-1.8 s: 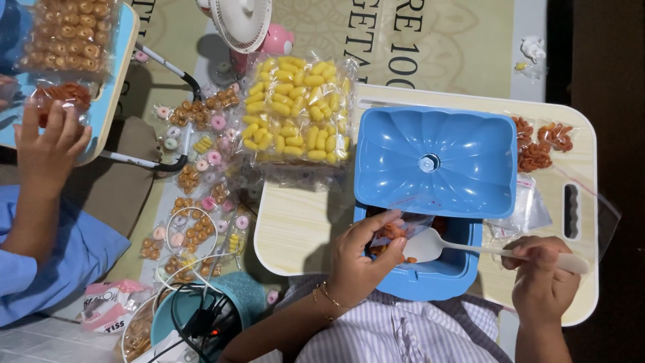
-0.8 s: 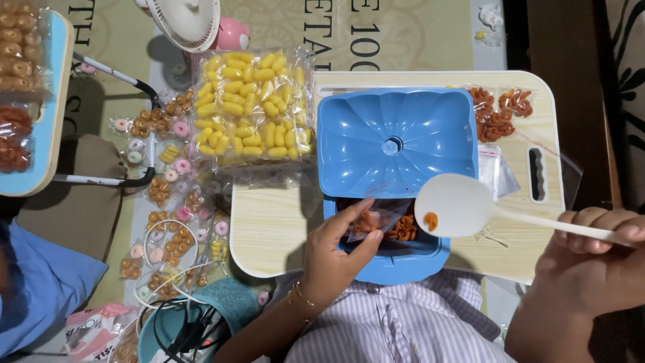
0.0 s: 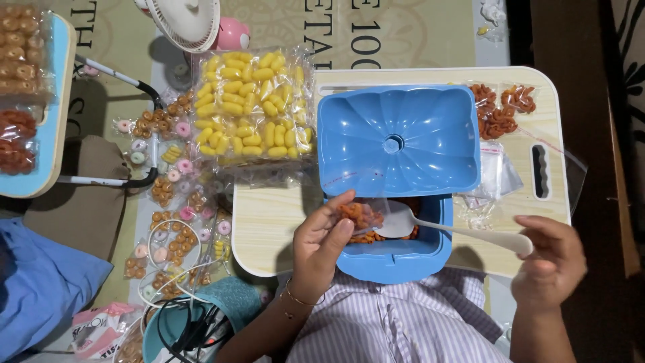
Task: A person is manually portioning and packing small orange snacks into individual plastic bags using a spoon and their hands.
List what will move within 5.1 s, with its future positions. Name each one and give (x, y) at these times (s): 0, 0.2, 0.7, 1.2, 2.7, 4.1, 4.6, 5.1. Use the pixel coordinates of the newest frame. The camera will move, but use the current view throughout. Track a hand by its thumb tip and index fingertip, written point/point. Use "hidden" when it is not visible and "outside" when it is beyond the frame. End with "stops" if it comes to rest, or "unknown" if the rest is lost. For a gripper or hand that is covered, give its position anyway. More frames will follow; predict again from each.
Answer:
white plastic spoon: (451, 229) (448, 227) (463, 232) (444, 232) (500, 229) (520, 238) (517, 232) (518, 228)
small clear bag of orange snacks: (362, 210) (364, 210) (372, 211) stops
left hand: (350, 226)/(354, 193) (357, 230)/(357, 198) (367, 231)/(363, 204) (369, 232)/(365, 204) (373, 231)/(369, 204) (373, 233)/(371, 204) (367, 232)/(363, 205) (369, 232)/(364, 205)
right hand: (546, 267)/(526, 222) (604, 284)/(598, 253) (483, 252)/(473, 239) (451, 247)/(446, 239) (567, 213)/(546, 226) (638, 249)/(602, 251) (625, 247)/(590, 244) (612, 229)/(577, 236)

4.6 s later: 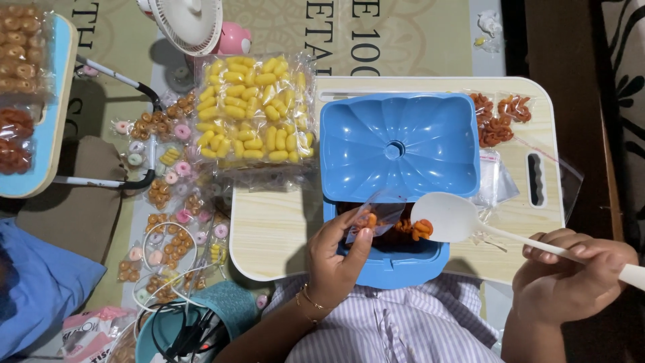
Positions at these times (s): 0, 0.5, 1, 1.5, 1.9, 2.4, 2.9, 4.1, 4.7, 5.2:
white plastic spoon: (516, 238) (516, 234) (531, 226) (508, 215) (537, 236) (463, 246) (447, 228) (454, 230) (486, 230) (491, 231)
left hand: (368, 235)/(364, 208) (369, 235)/(365, 208) (375, 238)/(369, 207) stops
right hand: (621, 255)/(587, 252) (608, 237)/(574, 244) outside/(612, 249) (628, 278)/(592, 243) (634, 261)/(600, 271) (502, 274)/(486, 264) (484, 220)/(466, 228) (494, 222)/(475, 228) (553, 213)/(531, 231) (559, 214)/(539, 231)

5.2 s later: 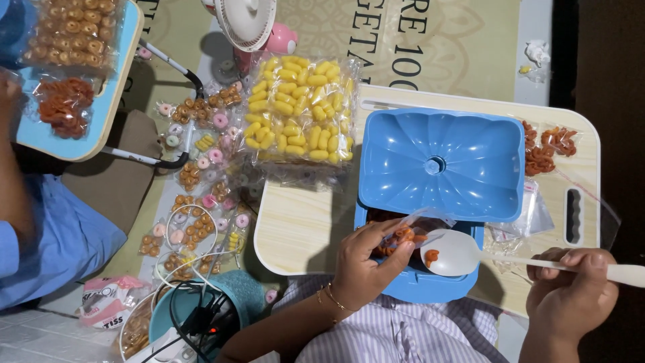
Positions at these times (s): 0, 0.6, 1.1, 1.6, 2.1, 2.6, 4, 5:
white plastic spoon: (522, 261) (523, 263) (523, 262) (527, 261) (568, 272) (551, 245) (505, 255) (489, 251)
right hand: (599, 255)/(574, 269) (608, 262)/(578, 274) (608, 261)/(577, 272) (604, 261)/(574, 269) outside outside (565, 251)/(547, 257) (535, 245)/(518, 251)

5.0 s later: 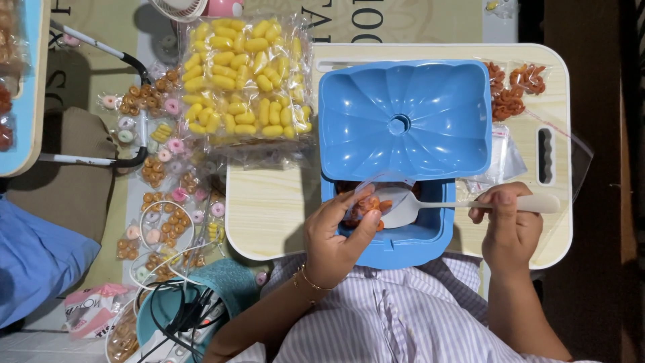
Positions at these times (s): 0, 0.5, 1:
white plastic spoon: (462, 205) (474, 204) (525, 200)
right hand: (506, 193)/(490, 201) (531, 183)/(516, 194) (614, 245)/(605, 236)

